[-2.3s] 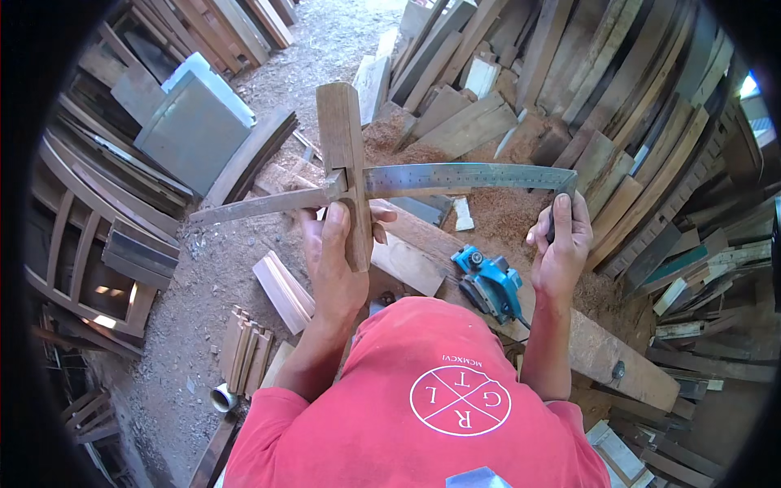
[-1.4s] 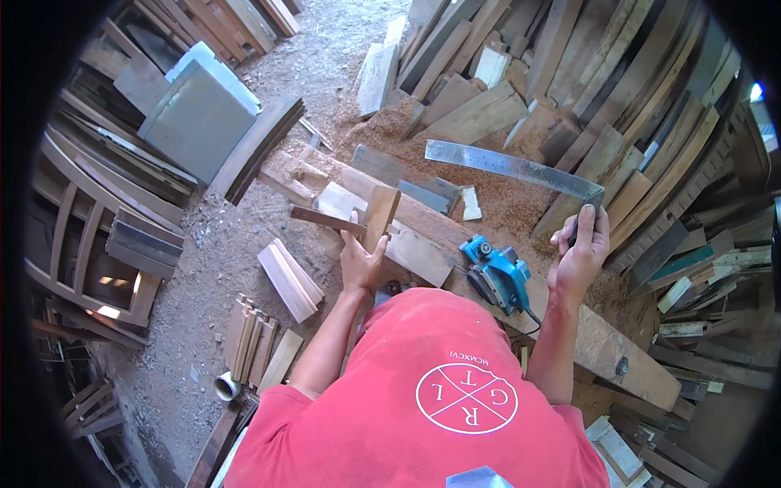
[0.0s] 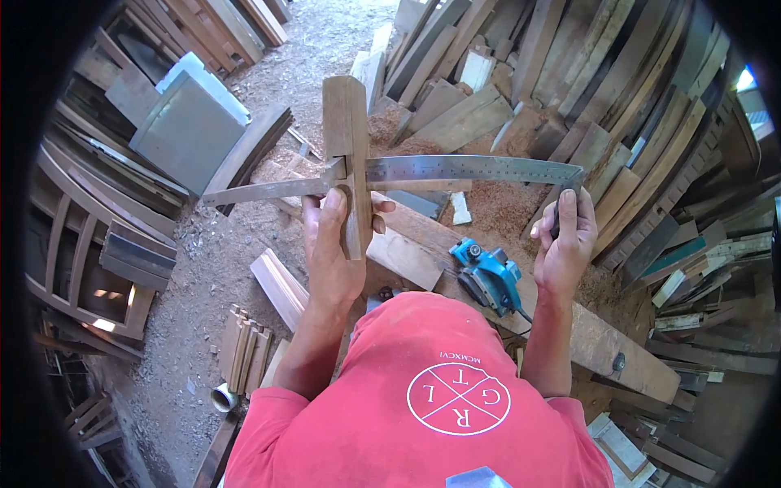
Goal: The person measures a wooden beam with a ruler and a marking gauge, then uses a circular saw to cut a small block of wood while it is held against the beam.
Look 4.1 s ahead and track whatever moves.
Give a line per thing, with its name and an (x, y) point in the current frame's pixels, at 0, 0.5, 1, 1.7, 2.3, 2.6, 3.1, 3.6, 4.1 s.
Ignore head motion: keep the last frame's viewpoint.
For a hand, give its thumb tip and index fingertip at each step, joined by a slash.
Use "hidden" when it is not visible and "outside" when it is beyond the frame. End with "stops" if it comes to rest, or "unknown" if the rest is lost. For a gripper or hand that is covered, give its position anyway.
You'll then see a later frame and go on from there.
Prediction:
large wooden marking gauge: (348, 168) (341, 164) (334, 163) (365, 200) (369, 218) (354, 217) (362, 217) (383, 213) (400, 234)
steel square ruler: (482, 168) (479, 169) (478, 166) (509, 154) (520, 160) (530, 164) (552, 197) (603, 350) (586, 332)
left hand: (329, 192)/(347, 173) (327, 192)/(331, 173) (316, 192)/(327, 170) (367, 222)/(330, 199) (364, 232)/(356, 218) (347, 229)/(350, 221) (353, 228)/(357, 233) (359, 230)/(373, 229) (378, 248)/(392, 245)
right hand: (569, 191)/(559, 178) (572, 192)/(562, 177) (574, 194)/(564, 178) (586, 193)/(575, 191) (599, 201)/(587, 197) (603, 205)/(592, 202) (607, 236)/(599, 240) (590, 366)/(586, 361) (507, 292)/(519, 273)

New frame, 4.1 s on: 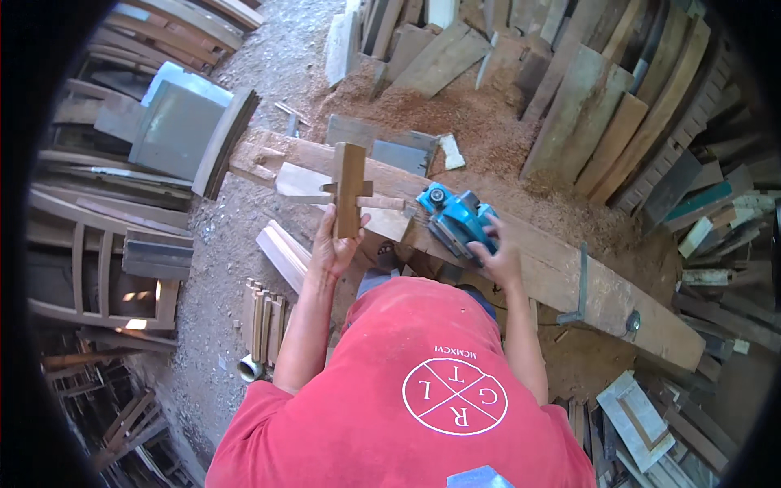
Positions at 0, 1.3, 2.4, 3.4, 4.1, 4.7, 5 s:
large wooden marking gauge: (349, 189) (385, 235) (359, 352) (431, 278) (404, 269) (449, 283) (387, 263)
blue electric planer: (460, 222) (526, 258) (526, 258) (526, 258) (526, 258) hidden hidden
pale wooden plank: (364, 210) (364, 210) (402, 210) (400, 241) stops
left hand: (325, 207)/(344, 202) (357, 219)/(378, 254) (365, 224)/(395, 202) (363, 225)/(362, 208) (361, 222)/(362, 206) (361, 219)/(364, 208) (357, 213)/(367, 207)
right hand: (484, 239)/(498, 217) (374, 249)/(378, 232) (354, 354)/(367, 351) (421, 249)/(432, 277) (403, 242)/(415, 276) (441, 255)/(448, 290) (381, 234)/(395, 267)

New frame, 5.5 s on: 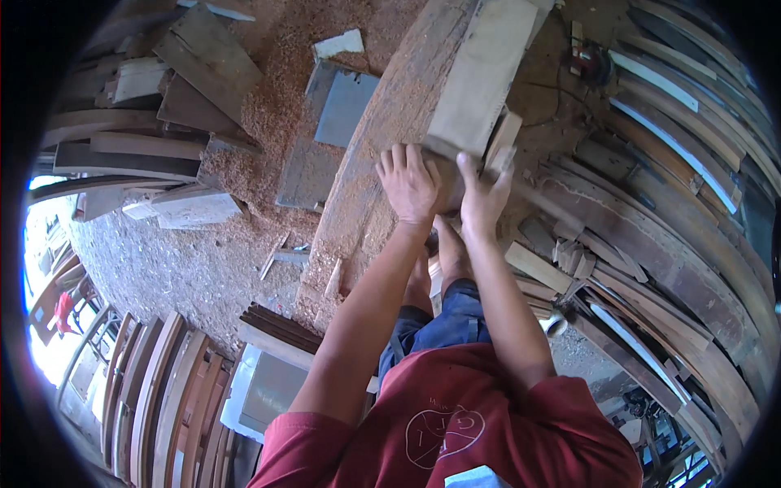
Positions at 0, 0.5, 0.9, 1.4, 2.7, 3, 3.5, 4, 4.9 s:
large wooden marking gauge: (502, 146) (559, 121) (516, 121) (579, 66) (514, 139) (479, 199) (487, 190) (529, 114) (580, 28)
pale wooden plank: (473, 91) (502, 129) (483, 92) (503, 103) (483, 107) stops
left hand: (427, 161)/(416, 149) (439, 164)/(438, 153) (429, 146)/(420, 147) (439, 159)/(436, 153) (513, 52)/(526, 25) (515, 52)/(525, 26) (513, 51)/(526, 25) (446, 86)/(430, 78) (459, 135)/(442, 139)
right hand: (465, 149)/(507, 141) (527, 111)/(561, 115) (481, 124)/(519, 121) (530, 61)/(553, 66) (471, 154)/(514, 150) (440, 202)/(483, 193) (449, 190)/(492, 182) (494, 112)/(532, 112) (551, 19)/(573, 32)

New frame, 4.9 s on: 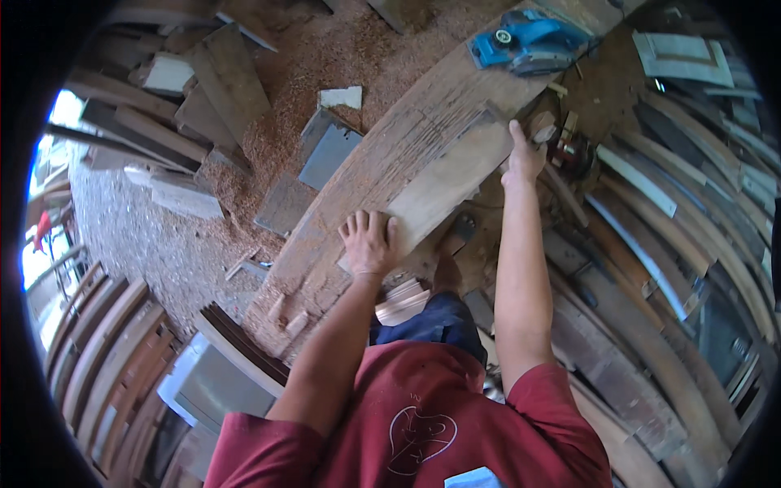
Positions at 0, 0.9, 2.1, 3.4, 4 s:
large wooden marking gauge: (541, 129) (582, 209) (584, 8) outside outside
pale wooden plank: (437, 189) (386, 217) (354, 248) stops
left hand: (393, 221)/(379, 220) (382, 254)/(366, 215) (506, 247)/(474, 252) (497, 251)/(475, 251) (464, 215)/(443, 207)
right hand: (509, 120)/(536, 130) (572, 203)/(571, 201) (579, 8)/(584, 6) (597, 0)/outside (583, 17)/(581, 4)

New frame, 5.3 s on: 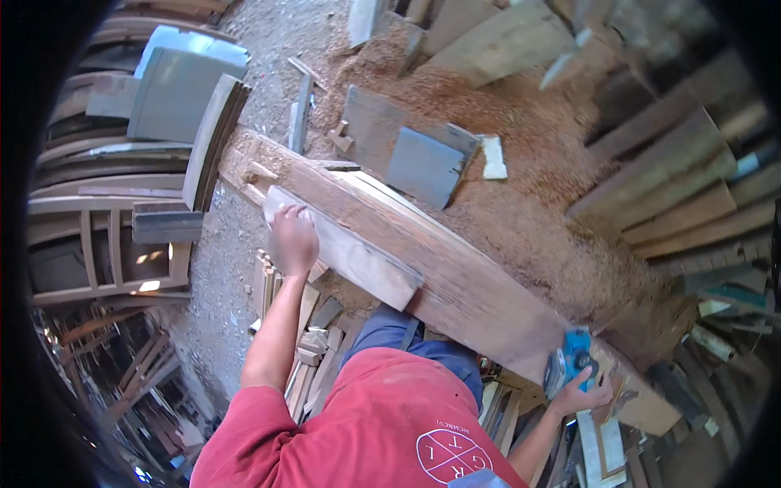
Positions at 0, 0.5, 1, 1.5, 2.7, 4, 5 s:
pale wooden plank: (344, 250) (344, 250) (344, 250) (344, 250) (343, 234) (332, 249) (330, 238)
small cross-shaped wooden block: (340, 135) (340, 135) hidden hidden (473, 299) (428, 285) (440, 244)
left hand: (307, 214)/(302, 205) (299, 182)/(284, 164) (299, 176)/(297, 162) (302, 176)/(289, 158) (399, 267)/(416, 233) (379, 275)/(391, 237) (383, 264)/(410, 249)
right hand: (590, 365)/(604, 368) (408, 142)/(410, 134) (362, 133)/(361, 131) (364, 127)/(360, 125) (486, 314)/(497, 302) (444, 317)/(460, 307) (448, 249)/(464, 224)

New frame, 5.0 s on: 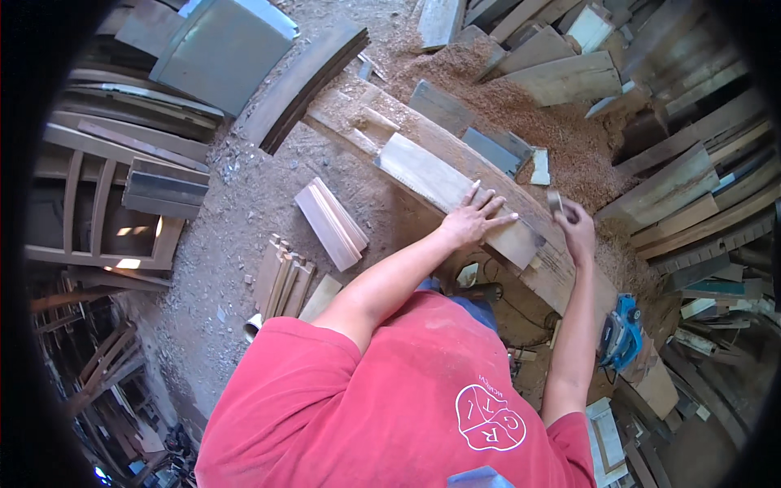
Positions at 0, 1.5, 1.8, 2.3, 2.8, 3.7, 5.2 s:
pale wooden plank: (454, 195) (454, 205) (452, 204) (464, 212) (468, 214) (536, 289) (536, 289)
small cross-shaped wooden block: (558, 206) (536, 263) (531, 265) (529, 264) (530, 267) (549, 293) (549, 293)
red circular saw: hidden (500, 357) (500, 357) (500, 357) (500, 357) (500, 357) (495, 394)
left hand: (480, 233)/(514, 217) (383, 170)/(385, 174) (377, 167)/(383, 172) (456, 223)/(459, 232) (454, 229)/(457, 237) (549, 309)/(552, 305) (566, 298)/(570, 287)
right hand: (552, 215)/(559, 198) (525, 275)/(542, 249) (524, 266)/(530, 254) (524, 265)/(528, 254) (520, 269)/(529, 254) (480, 376)/(475, 375) (497, 401)/(502, 400)

